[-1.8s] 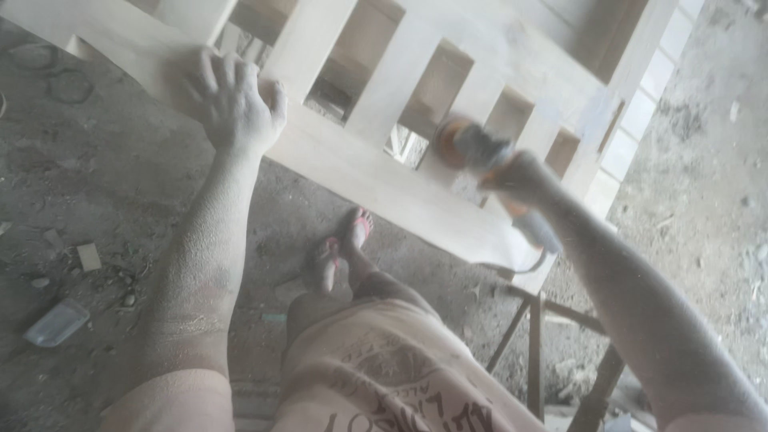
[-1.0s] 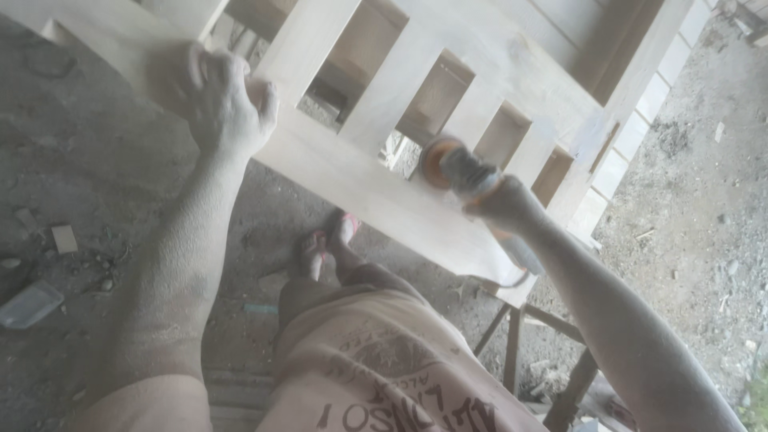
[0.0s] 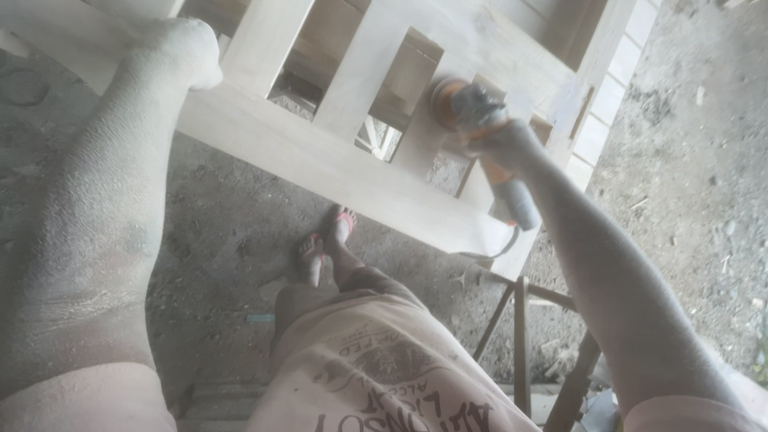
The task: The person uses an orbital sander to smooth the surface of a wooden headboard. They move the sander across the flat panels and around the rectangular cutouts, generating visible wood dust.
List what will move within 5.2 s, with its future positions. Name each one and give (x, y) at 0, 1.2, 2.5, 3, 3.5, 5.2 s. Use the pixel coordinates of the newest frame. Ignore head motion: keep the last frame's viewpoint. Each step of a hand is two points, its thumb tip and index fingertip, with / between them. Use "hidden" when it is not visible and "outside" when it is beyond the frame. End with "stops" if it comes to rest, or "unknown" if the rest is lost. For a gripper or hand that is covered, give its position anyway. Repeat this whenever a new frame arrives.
orange and grey electric sander: (482, 126) hidden (579, 416) (576, 394) (577, 386) (633, 431)
black power cord: (494, 254) hidden (505, 398) (520, 396) (538, 421) (431, 399)
left hand: (194, 72)/(192, 71) (180, 47)/(179, 44) (435, 287)/(455, 255) (476, 169)/(471, 129) (456, 150)/(455, 105) (134, 422)/(132, 412)

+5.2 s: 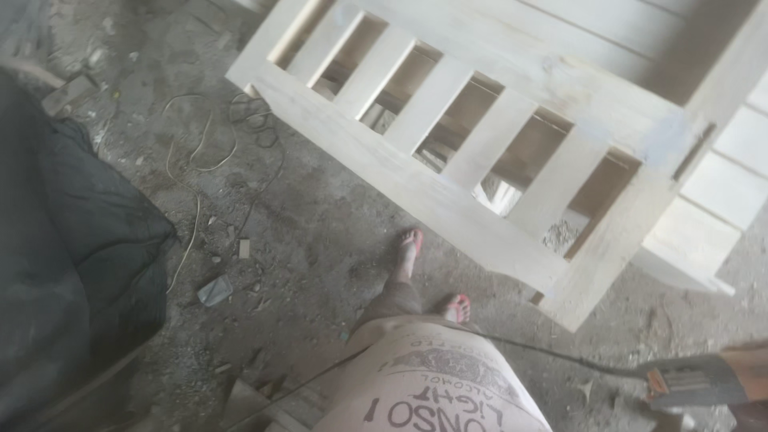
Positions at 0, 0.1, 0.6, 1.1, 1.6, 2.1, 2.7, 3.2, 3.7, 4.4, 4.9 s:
orange and grey electric sander: (714, 378) (715, 381) (538, 250) (530, 196) (515, 200) (522, 195) (583, 97) (594, 58) (612, 51) (654, 47) (602, 61)
black power cord: (462, 330) (464, 338) (305, 254) (306, 132) (319, 156) (312, 142) (317, 140) (319, 140) (323, 139) (324, 147) (328, 154)
left hand: (249, 338)/(249, 334) (243, 309)/(245, 302) (197, 178)/(200, 153) (291, 112)/(284, 85) (318, 106)/(302, 87) (306, 105)/(295, 85) (313, 105)/(306, 91) (314, 107)/(308, 95) (318, 105)/(313, 92) (324, 109)/(315, 98) (321, 118)/(316, 107)
right hand: (766, 248)/outside (749, 249)/(764, 211) (530, 270)/(540, 260) (564, 208)/(550, 202) (528, 216)/(529, 209) (526, 215)/(531, 206) (578, 124)/(592, 116) (582, 82)/(603, 66) (600, 72)/(624, 59) (628, 58)/(646, 51) (586, 86)/(605, 76)

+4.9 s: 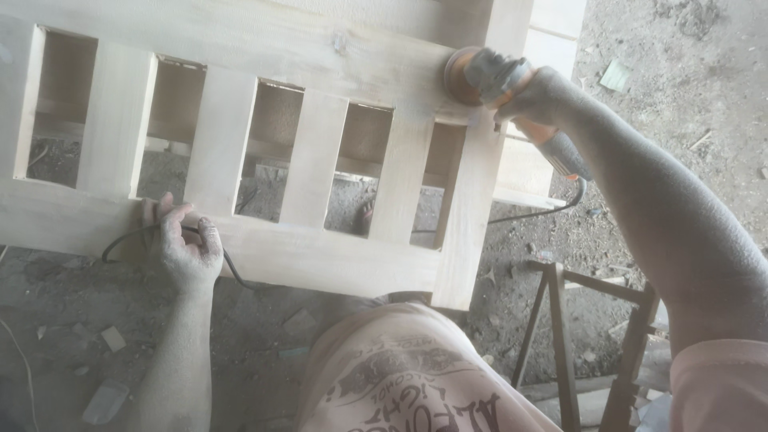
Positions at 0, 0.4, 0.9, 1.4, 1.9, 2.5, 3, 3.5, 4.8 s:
orange and grey electric sander: (510, 91) (523, 115) (528, 102) (552, 102) (527, 162) (504, 277) (537, 178) (561, 93) (494, 253)
black power cord: (230, 265) (233, 263) (238, 263) (244, 268) (244, 270) (246, 264) (251, 265) (256, 271) (246, 272)
left hand: (202, 222)/(189, 210) (202, 219)/(190, 207) (206, 219)/(196, 210) (209, 223)/(202, 214) (207, 223)/(201, 215) (206, 217)/(199, 212) (212, 223)/(209, 217) (222, 221)/(213, 216) (210, 223)/(204, 221)
right hand: (499, 124)/(513, 103) (509, 143)/(522, 119) (510, 128)/(524, 110) (531, 129)/(545, 109) (519, 198)/(528, 165) (504, 300)/(498, 282) (538, 217)/(543, 196) (546, 122)/(562, 98) (493, 266)/(495, 255)

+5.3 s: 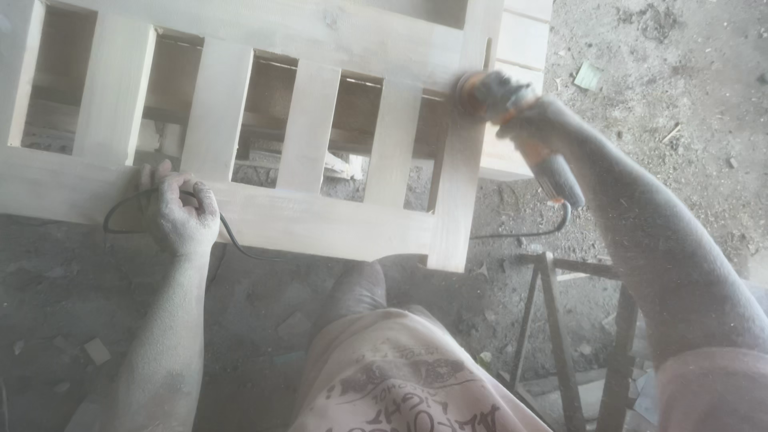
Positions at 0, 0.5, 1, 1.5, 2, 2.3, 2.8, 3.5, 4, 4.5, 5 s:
orange and grey electric sander: (516, 115) (487, 232) (497, 187) (521, 57) (453, 39) (449, 68) (452, 75) (449, 52) (445, 61) (433, 71) (414, 98)
black power cord: (230, 235) (227, 230) (224, 229) (230, 235) (241, 242) (243, 238) (242, 239) (249, 236) (244, 235) (253, 238) (245, 235)
left hand: (195, 185)/(188, 180) (192, 181)/(185, 177) (189, 179)/(185, 174) (197, 184)/(187, 175) (204, 187)/(196, 182) (206, 189)/(196, 187) (208, 187)/(200, 186) (221, 183)/(217, 184) (208, 180)/(190, 173) (217, 185)/(201, 176) (207, 183)/(196, 177)
right hand: (506, 151)/(507, 126) (484, 254)/(482, 239) (507, 214)/(506, 205) (508, 81)/(524, 70) (437, 58)/(445, 49) (436, 96)/(438, 81) (464, 100)/(442, 99) (434, 85)/(443, 69) (435, 90)/(439, 73) (423, 93)/(427, 69) (420, 136)/(427, 112)

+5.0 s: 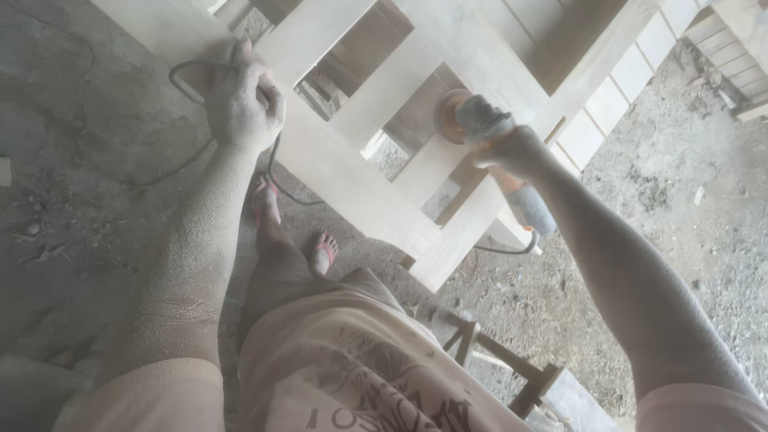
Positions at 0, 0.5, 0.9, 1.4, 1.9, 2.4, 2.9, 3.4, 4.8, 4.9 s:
orange and grey electric sander: (492, 139) (444, 207) (514, 141) (516, 136) (466, 205) (539, 123) (441, 219) (544, 120) (532, 121) (535, 104)
right hand: (480, 171)/(491, 156) (440, 233)/(438, 198) (499, 173)/(512, 156) (490, 163)/(501, 147) (465, 233)/(472, 212) (521, 145)/(530, 133) (476, 214)/(487, 196) (506, 161)/(518, 151) (491, 154)/(501, 140) (487, 158)/(495, 144)

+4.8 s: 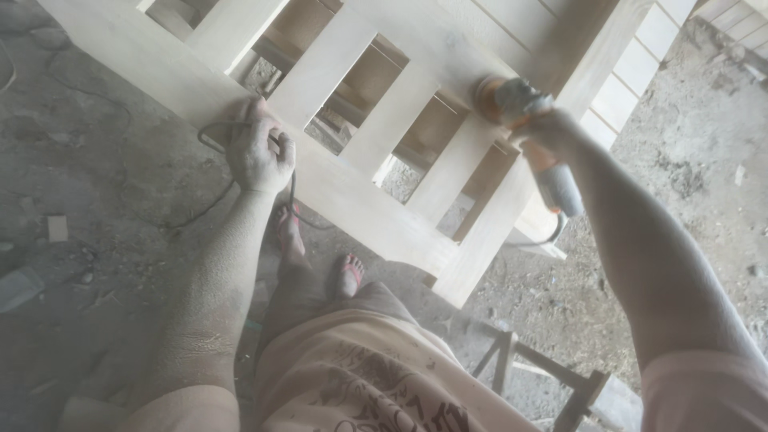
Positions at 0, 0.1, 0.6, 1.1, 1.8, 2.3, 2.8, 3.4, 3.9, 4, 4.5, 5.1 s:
orange and grey electric sander: (530, 122) (531, 106) (455, 258) (534, 183) (550, 121) (549, 121) (600, 135) (560, 48) outside outside outside (594, 97)
black power cord: (293, 192) (290, 188) (249, 138) (376, 197) (501, 254) (493, 266) (517, 252) (526, 207) (480, 127) (447, 125) (448, 181) (510, 236)
left hand: (280, 132)/(274, 127) (276, 130)/(273, 127) (301, 166)/(305, 160) (428, 228)/(448, 171) (543, 150)/(585, 103) (560, 130)/(603, 101) (604, 134)/(649, 114) (545, 58)/(586, 16) outside outside (483, 0)/outside (580, 83)/(630, 59)
right hand: (494, 158)/(502, 143) (490, 163)/(497, 148) (449, 295)/(452, 285) (509, 195)/(516, 180) (512, 131)/(519, 118) (522, 151)/(529, 138) (566, 151)/(573, 139) (536, 94)/(535, 81) outside outside (471, 18)/(472, 23) (563, 126)/(567, 127)

